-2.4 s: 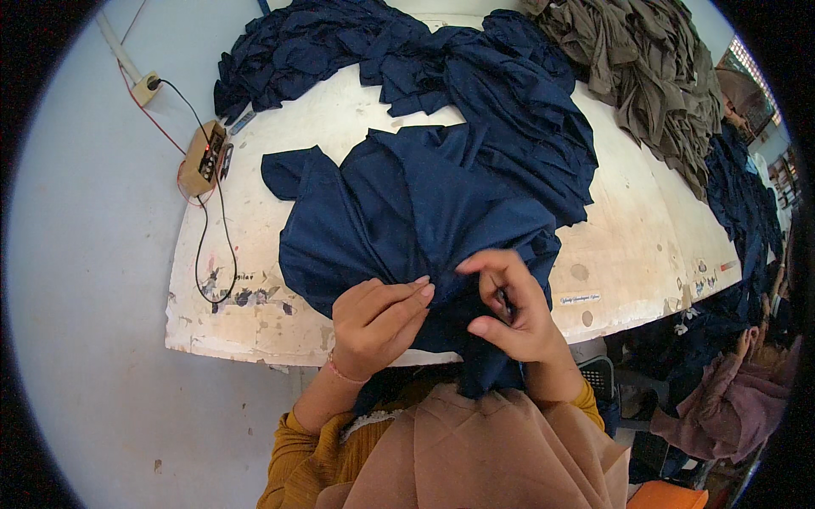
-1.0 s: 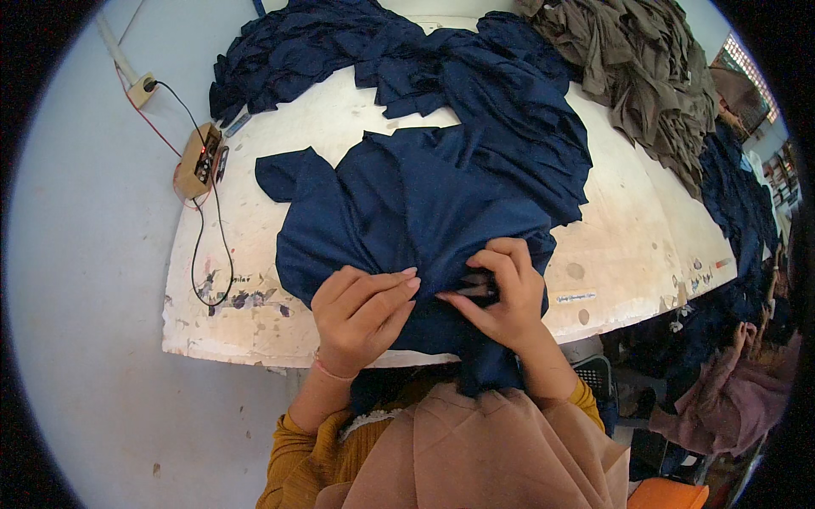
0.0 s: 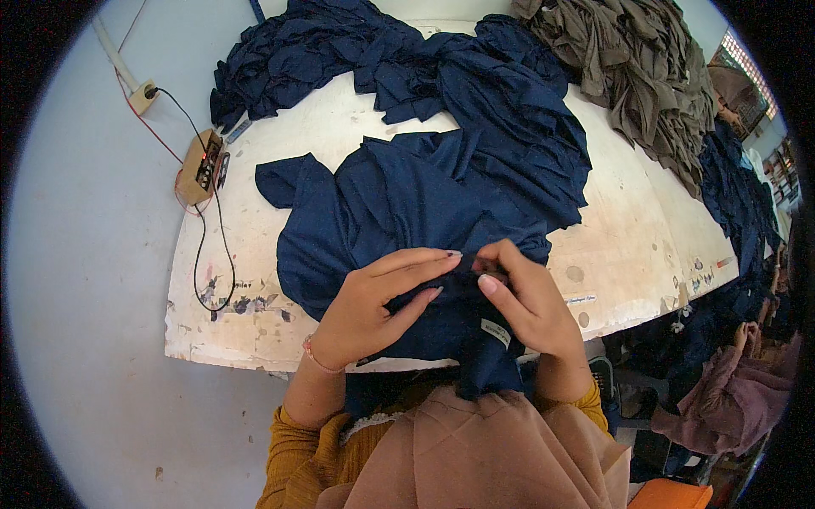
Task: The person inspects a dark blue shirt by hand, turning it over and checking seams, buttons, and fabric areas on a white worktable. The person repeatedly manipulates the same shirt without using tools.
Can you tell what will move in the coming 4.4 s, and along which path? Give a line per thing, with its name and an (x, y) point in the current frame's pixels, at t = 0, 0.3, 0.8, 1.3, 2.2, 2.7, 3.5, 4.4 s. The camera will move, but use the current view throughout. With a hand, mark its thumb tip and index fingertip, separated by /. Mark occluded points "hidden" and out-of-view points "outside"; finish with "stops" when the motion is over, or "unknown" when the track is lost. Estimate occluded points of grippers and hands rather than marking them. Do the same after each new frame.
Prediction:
small dark thread snips: (492, 270) (492, 260) (494, 245) (495, 231) (458, 277) (457, 298) (427, 282) (543, 208)
left hand: (431, 291)/(457, 259) (433, 293)/(459, 255) (435, 295)/(461, 248) (402, 283)/(408, 233) (397, 265)/(391, 218) (398, 270)/(391, 222) (398, 272)/(388, 223) (390, 266)/(381, 256)
right hand: (476, 279)/(479, 267) (463, 280)/(471, 278) (463, 280)/(471, 276) (466, 242)/(472, 249) (420, 276)/(419, 265) (438, 279)/(429, 272) (448, 293)/(434, 284) (516, 196)/(507, 173)

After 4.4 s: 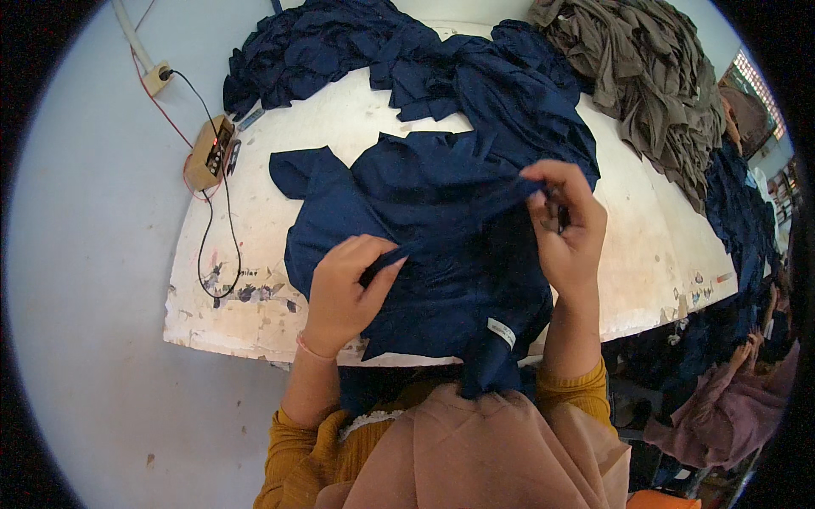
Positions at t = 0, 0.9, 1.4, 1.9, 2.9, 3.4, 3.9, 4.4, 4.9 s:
small dark thread snips: (556, 211) (495, 240) (490, 250) (474, 299) (499, 297) (482, 284) (473, 299) (509, 285) (477, 320)
left hand: (402, 261)/(394, 250) (306, 219)/(316, 202) (426, 285)/(415, 259) (432, 293)/(417, 275) (432, 290)/(411, 275) (377, 209)/(369, 208) (377, 250)/(359, 239) (438, 332)/(420, 301) (419, 320)/(416, 310)
right hand: (530, 198)/(524, 175) (477, 242)/(464, 219) (465, 260)/(462, 245) (443, 284)/(441, 268) (449, 292)/(452, 274) (474, 291)/(468, 274) (463, 306)/(463, 290) (475, 296)/(473, 290) (460, 307)/(448, 291)

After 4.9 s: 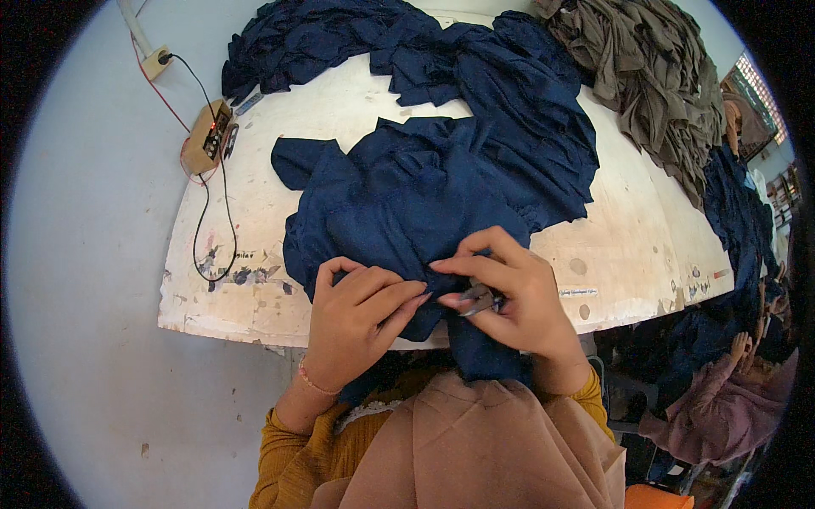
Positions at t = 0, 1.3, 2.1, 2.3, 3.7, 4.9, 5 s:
dark blue button shirt: (407, 227) (404, 223) (401, 236) (395, 249) (424, 234) (410, 245) (410, 246)
small dark thread snips: (478, 300) (475, 271) (486, 302) (384, 206) (590, 284) (476, 212) (439, 160)
left hand: (419, 301)/(416, 289) (415, 304)/(415, 293) (389, 320)/(384, 302) (438, 357)/(418, 298) (306, 332)/(312, 318) (336, 273)/(303, 245) (340, 275)/(306, 248)
right hand: (460, 287)/(449, 270) (466, 286)/(471, 255) (478, 321)/(466, 308) (394, 203)/(370, 192) (595, 294)/(595, 274) (474, 224)/(468, 209) (440, 180)/(427, 155)

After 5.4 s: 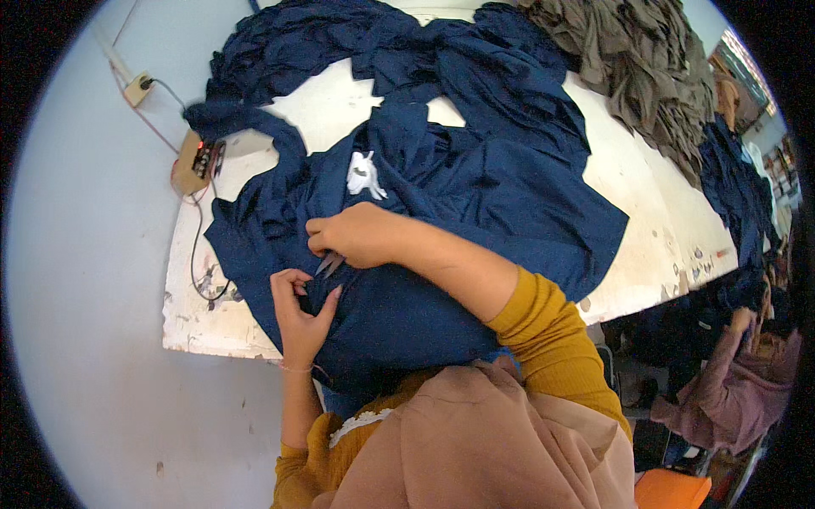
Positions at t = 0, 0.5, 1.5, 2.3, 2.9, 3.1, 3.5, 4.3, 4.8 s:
dark blue button shirt: (420, 216) (430, 270) (382, 266) (377, 260) (385, 261) (387, 256) (404, 208) (395, 255) (395, 228)
small dark thread snips: (331, 262) (334, 254) (481, 203) (458, 234) (513, 228) (512, 223) (464, 269) (573, 231) (568, 236)
left hand: (333, 290)/(306, 278) (253, 288)/(258, 275) (244, 275)/(257, 271) (240, 295)/(251, 296) (244, 271)/(251, 295) (246, 267)/(256, 288) (436, 286)/(424, 250) (246, 278)/(230, 268) (425, 273)/(398, 276)
right hand: (336, 253)/(311, 251) (343, 249)/(333, 232) (474, 208)/(457, 192) (428, 268)/(434, 258) (479, 236)/(479, 240) (480, 232)/(482, 235) (447, 278)/(444, 265) (539, 238)/(540, 234) (536, 233)/(534, 226)

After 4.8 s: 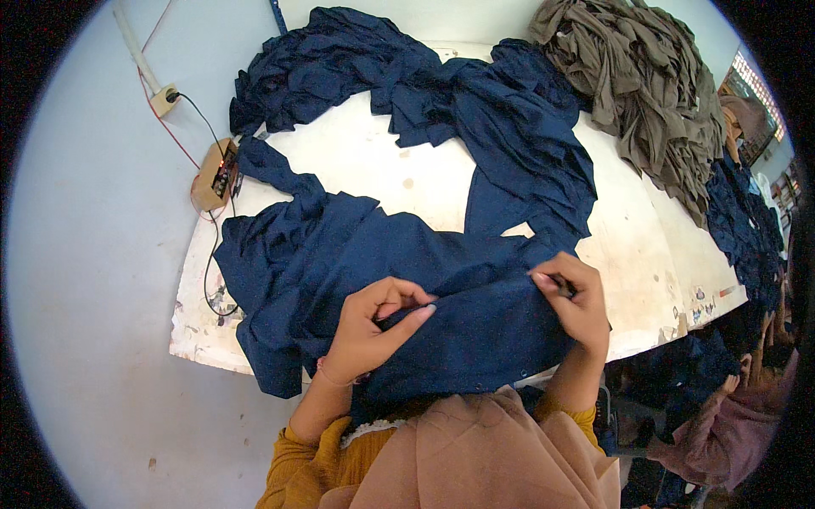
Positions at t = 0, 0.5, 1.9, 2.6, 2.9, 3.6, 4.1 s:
dark blue button shirt: (401, 270) (399, 280) (387, 284) (389, 278) (397, 295) (393, 302) (394, 305)
small dark thread snips: (564, 285) (484, 308) (477, 299) (452, 335) (465, 338) (493, 307) (502, 302)
left hand: (426, 313)/(400, 314) (417, 326)/(379, 325) (407, 366)/(424, 308) (405, 374)/(416, 285) (384, 352)/(381, 261) (393, 364)/(368, 343) (380, 347)/(372, 342)
right hand: (533, 281)/(532, 274) (451, 311)/(456, 306) (473, 307)/(469, 283) (426, 349)/(423, 338) (433, 353)/(430, 346) (465, 311)/(458, 311) (473, 303)/(469, 304)

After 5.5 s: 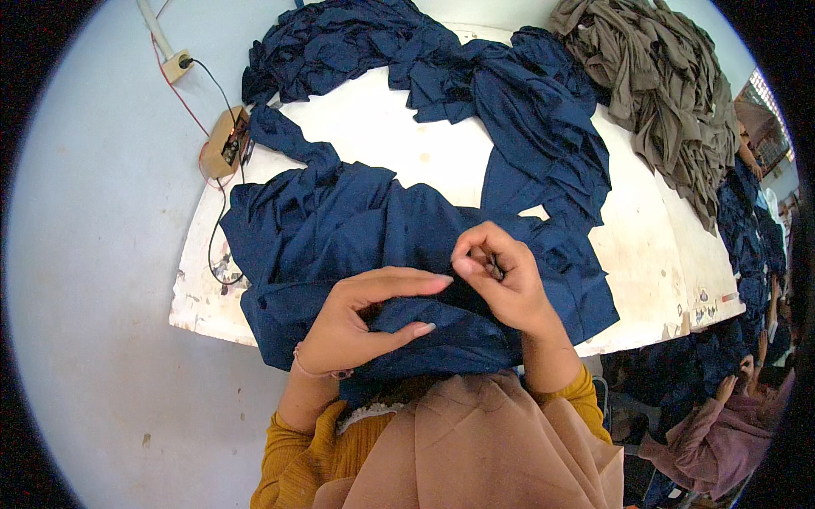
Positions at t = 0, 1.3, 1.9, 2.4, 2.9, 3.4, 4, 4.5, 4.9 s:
dark blue button shirt: (407, 257) (405, 262) (406, 251) (403, 250) (416, 271) (419, 269) (415, 270) (403, 280) (404, 271)
small dark thread snips: (493, 267) (490, 285) (440, 307) (448, 299) (595, 244) (495, 288) (496, 292) (575, 268) (538, 278)
left hand: (426, 337)/(440, 283) (428, 344)/(445, 302) (421, 328)/(435, 272) (425, 333)/(433, 269) (337, 286)/(314, 274) (406, 286)/(401, 263) (288, 258)/(305, 266) (196, 272)/(204, 277) (234, 235)/(213, 227)
right hand: (453, 269)/(455, 265) (462, 284)/(456, 269) (444, 319)/(448, 292) (444, 312)/(449, 287) (567, 233)/(557, 232) (460, 282)/(455, 285) (477, 298)/(471, 278) (540, 275)/(543, 273) (501, 280)/(503, 278)

